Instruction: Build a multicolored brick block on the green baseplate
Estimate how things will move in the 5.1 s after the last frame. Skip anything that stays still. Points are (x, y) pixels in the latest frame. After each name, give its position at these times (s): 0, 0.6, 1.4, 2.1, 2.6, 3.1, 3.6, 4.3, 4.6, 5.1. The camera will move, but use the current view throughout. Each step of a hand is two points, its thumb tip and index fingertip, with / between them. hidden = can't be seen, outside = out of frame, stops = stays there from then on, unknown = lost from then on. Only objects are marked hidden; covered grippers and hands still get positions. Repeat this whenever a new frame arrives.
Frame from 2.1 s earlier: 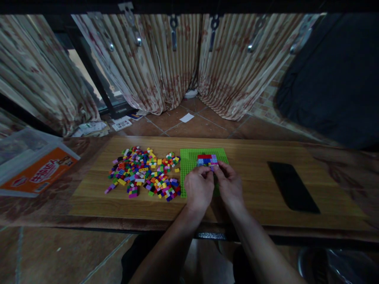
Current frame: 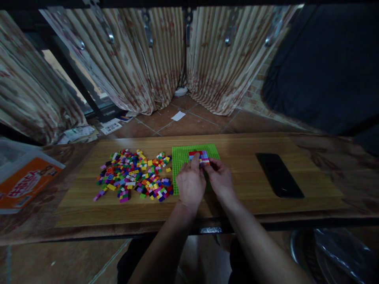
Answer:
white brick: hidden hidden hidden hidden hidden hidden (157, 169) (178, 167) (186, 166) (187, 161)
magenta brick: hidden hidden hidden hidden hidden hidden hidden (189, 166) (195, 163) (204, 164)
left hand: (199, 168)/(199, 153) (163, 163)/(163, 154) (93, 162)/(92, 156) (65, 175)/(56, 174) (59, 178)/(50, 178) (65, 175)/(58, 174) (153, 160)/(158, 159) (191, 160)/(187, 157) (190, 155)/(192, 158) (194, 164)/(192, 154)
right hand: (203, 162)/(204, 160) (204, 163)/(206, 159) (209, 165)/(209, 159) (159, 186)/(156, 179) (135, 188)/(131, 183) (134, 186)/(133, 184) (162, 172)/(161, 171) (186, 169)/(186, 166) (195, 164)/(195, 163) (209, 157)/(205, 161)

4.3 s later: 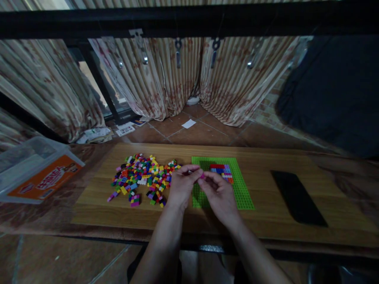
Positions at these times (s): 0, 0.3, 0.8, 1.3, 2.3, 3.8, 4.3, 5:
white brick: (192, 177) (200, 177) (202, 173) (207, 175) (199, 178) (199, 177) (187, 182) (184, 170)
magenta brick: (203, 177) (209, 175) (219, 176) hidden hidden hidden (197, 199) (172, 199)
left hand: (205, 171)/(201, 168) (205, 167)/(206, 169) (208, 176)/(206, 165) (210, 179)/(207, 170) (201, 184)/(200, 176) (170, 180)/(172, 180) (138, 182)/(142, 175) (144, 180)/(147, 176)
right hand: (200, 180)/(200, 176) (209, 177)/(209, 175) (224, 171)/(220, 174) (210, 176)/(211, 182) (202, 180)/(204, 186) (201, 179)/(202, 184) (188, 184)/(190, 181) (185, 175)/(187, 171)

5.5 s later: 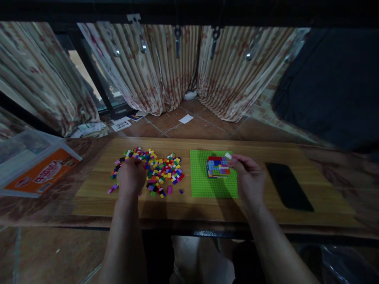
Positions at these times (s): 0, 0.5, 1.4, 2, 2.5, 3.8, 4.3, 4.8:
white brick: (229, 156) (221, 164) (215, 167) (213, 166) (215, 167) (215, 163) hidden hidden
yellow brick: hidden (202, 163) (208, 165) hidden hidden hidden hidden (215, 165)
left hand: (142, 164)/(143, 163) (201, 164)/(204, 159) (215, 169)/(211, 166) (213, 167)/(207, 167) (213, 164)/(211, 166) (205, 159)/(204, 160) (214, 164)/(211, 164) (214, 163)/(213, 166)
right hand: (230, 159)/(231, 157) (225, 167)/(220, 163) (221, 165)/(217, 161) (218, 166)/(213, 165) (219, 162)/(218, 160) (233, 157)/(232, 158) (226, 159)/(224, 155) (218, 164)/(214, 164)

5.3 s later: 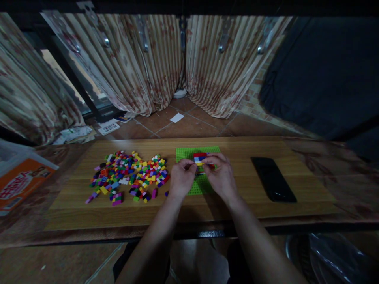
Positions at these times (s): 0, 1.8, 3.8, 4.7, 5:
left hand: (195, 165)/(197, 167) (179, 163)/(182, 166) (128, 175)/(133, 169) (123, 165)/(129, 170) (123, 166)/(126, 174)
right hand: (205, 164)/(202, 163) (214, 156)/(215, 154) (159, 190)/(155, 190) (142, 185)/(139, 188) (137, 197)/(132, 195)

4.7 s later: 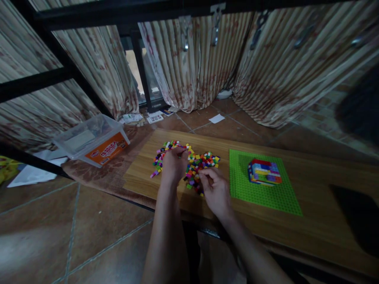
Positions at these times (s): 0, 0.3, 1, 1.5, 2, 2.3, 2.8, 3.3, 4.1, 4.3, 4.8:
small light purple brick: hidden hidden (226, 165) (239, 169) (245, 171) (246, 172) (271, 168) (276, 173) (265, 174) (262, 172) (261, 173)
left hand: (187, 152)/(190, 158) (187, 152)/(188, 161) (224, 159)/(219, 171) (239, 162)/(237, 171) (250, 163)/(243, 169) (251, 167)/(244, 171) (227, 162)/(225, 168) (205, 165)/(208, 166) (257, 177)/(259, 175) stops
right hand: (203, 174)/(197, 176) (192, 184)/(187, 180) (226, 171)/(223, 160) (239, 173)/(239, 160) (249, 174)/(245, 170) (242, 176)/(242, 167) (277, 168)/(277, 162) (278, 175)/(272, 171) (267, 175)/(263, 172) (262, 175)/(259, 170) (266, 175)/(261, 171)

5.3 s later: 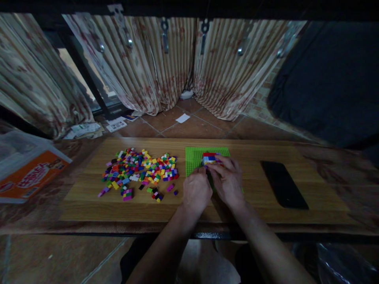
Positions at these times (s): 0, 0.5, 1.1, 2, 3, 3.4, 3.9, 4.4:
small black brick: hidden hidden hidden hidden (193, 167) (202, 171) (213, 165) (210, 166)
left hand: (204, 177)/(207, 173) (195, 170)/(197, 167) (108, 153)/(115, 158) (101, 163)/(99, 164) (194, 168)/(196, 170) (206, 169)/(206, 172) (199, 165)/(201, 164) (207, 164)/(205, 161)
right hand: (210, 169)/(205, 166) (217, 168)/(213, 159) (183, 188)/(178, 185) (155, 194)/(152, 189) (194, 172)/(193, 160) (203, 175)/(200, 162) (215, 167)/(213, 154) (213, 169)/(209, 155)

